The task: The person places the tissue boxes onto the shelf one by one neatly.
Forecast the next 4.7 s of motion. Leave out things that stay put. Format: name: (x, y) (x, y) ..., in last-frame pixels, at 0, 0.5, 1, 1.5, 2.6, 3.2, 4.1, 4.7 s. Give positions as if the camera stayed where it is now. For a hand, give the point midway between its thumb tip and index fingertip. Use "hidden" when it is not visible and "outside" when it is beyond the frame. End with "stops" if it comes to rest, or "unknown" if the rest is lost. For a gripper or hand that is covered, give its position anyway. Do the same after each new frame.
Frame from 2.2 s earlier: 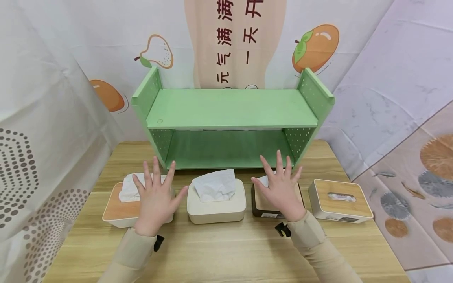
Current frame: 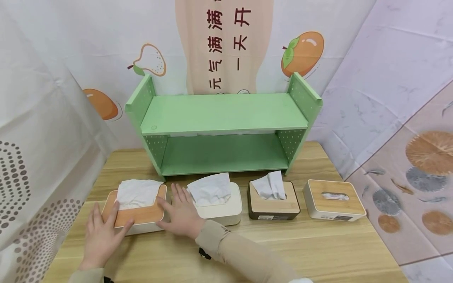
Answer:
white tissue box with orange wooden lid: (134, 208) (134, 209) (134, 210) (134, 211) (126, 198) (138, 184) (167, 147) (187, 128)
left hand: (119, 211) (117, 216) (114, 219) (112, 221) (100, 214) (114, 201) (142, 164) (163, 138)
right hand: (152, 211) (145, 213) (146, 213) (147, 215) (141, 203) (160, 188) (194, 156) (210, 134)

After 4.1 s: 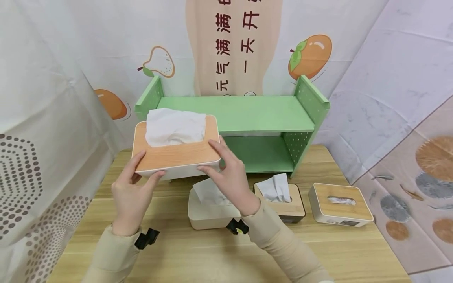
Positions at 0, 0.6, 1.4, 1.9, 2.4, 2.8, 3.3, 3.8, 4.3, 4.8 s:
white tissue box with orange wooden lid: (176, 145) (195, 128) (194, 117) (194, 111) (194, 106) (192, 101) (192, 98) stops
left hand: (150, 162) (171, 137) (172, 121) (173, 107) (172, 101) (171, 95) (171, 91) (171, 90) (170, 86) (170, 95)
right hand: (201, 156) (217, 134) (215, 119) (213, 107) (212, 101) (210, 97) (209, 92) (209, 91) (211, 87) (213, 101)

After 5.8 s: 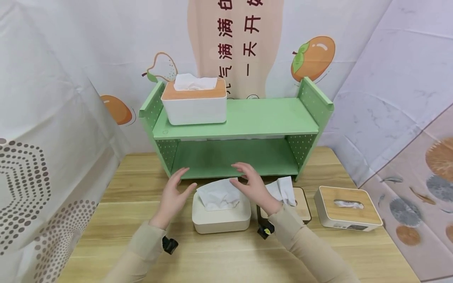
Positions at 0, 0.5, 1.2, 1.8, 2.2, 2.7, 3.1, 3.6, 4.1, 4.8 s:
cream plastic tissue box: (222, 210) (222, 210) (221, 210) (220, 209) (220, 210) (219, 209) (218, 207) (220, 201) (225, 192) (240, 171)
left hand: (190, 177) (194, 194) (202, 211) (201, 212) (200, 212) (200, 212) (199, 211) (199, 205) (202, 198) (215, 178)
right hand: (229, 174) (238, 193) (234, 209) (234, 211) (233, 211) (232, 212) (231, 210) (233, 203) (240, 194) (259, 175)

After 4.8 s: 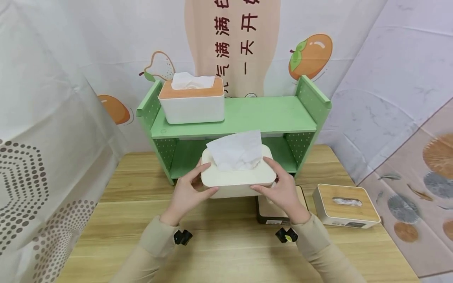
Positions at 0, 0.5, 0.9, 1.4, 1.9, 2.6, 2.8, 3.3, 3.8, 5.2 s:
cream plastic tissue box: (238, 170) (255, 146) (264, 134) (269, 123) (270, 114) (270, 108) (269, 106) (268, 103) stops
left hand: (212, 177) (227, 155) (238, 139) (246, 126) (248, 110) (251, 103) (251, 101) (250, 96) (250, 94) (258, 130)
right hand: (257, 173) (277, 152) (287, 138) (288, 124) (288, 108) (289, 99) (288, 98) (287, 93) (286, 90) (288, 126)

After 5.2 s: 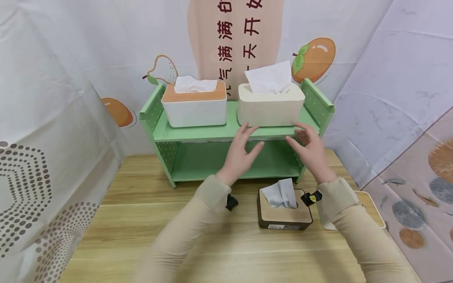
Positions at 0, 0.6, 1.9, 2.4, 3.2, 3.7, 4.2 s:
dark brown tissue box with pale wooden lid: (285, 208) (285, 208) (284, 208) (284, 208) (285, 208) (284, 208) (275, 203)
left hand: (260, 134) (258, 175) (269, 211) (271, 214) (271, 213) (270, 214) (263, 211)
right hand: (290, 130) (286, 175) (295, 200) (297, 203) (298, 212) (296, 212) (289, 207)

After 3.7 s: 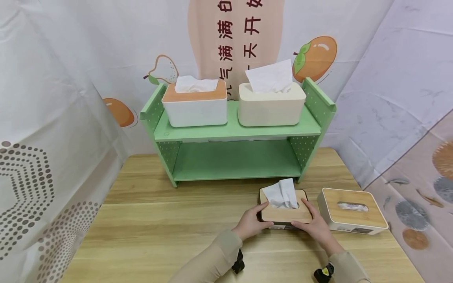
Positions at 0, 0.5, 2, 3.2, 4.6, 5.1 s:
dark brown tissue box with pale wooden lid: (285, 208) (276, 203) (212, 186) (204, 174) (204, 171) (204, 167)
left hand: (271, 214) (264, 211) (196, 196) (187, 181) (201, 202) (197, 198)
right hand: (297, 212) (290, 207) (223, 189) (213, 175) (214, 200) (213, 197)

